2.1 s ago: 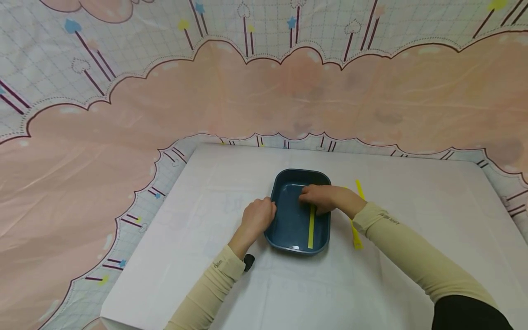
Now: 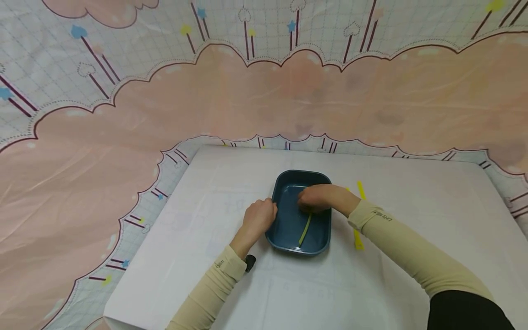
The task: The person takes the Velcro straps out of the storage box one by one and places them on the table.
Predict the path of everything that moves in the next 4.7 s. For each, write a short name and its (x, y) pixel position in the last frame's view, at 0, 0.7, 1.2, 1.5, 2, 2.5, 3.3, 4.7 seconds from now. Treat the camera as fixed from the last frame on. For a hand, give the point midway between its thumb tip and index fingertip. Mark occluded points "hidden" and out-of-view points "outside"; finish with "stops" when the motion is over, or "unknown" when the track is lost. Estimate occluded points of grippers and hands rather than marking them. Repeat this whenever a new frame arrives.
yellow Velcro strap: (310, 216) (312, 203) (329, 191) (343, 186) (367, 184) (384, 186) (387, 214) (384, 214)
right hand: (300, 211) (306, 198) (325, 187) (340, 184) (367, 184) (380, 189) (380, 210) (380, 214)

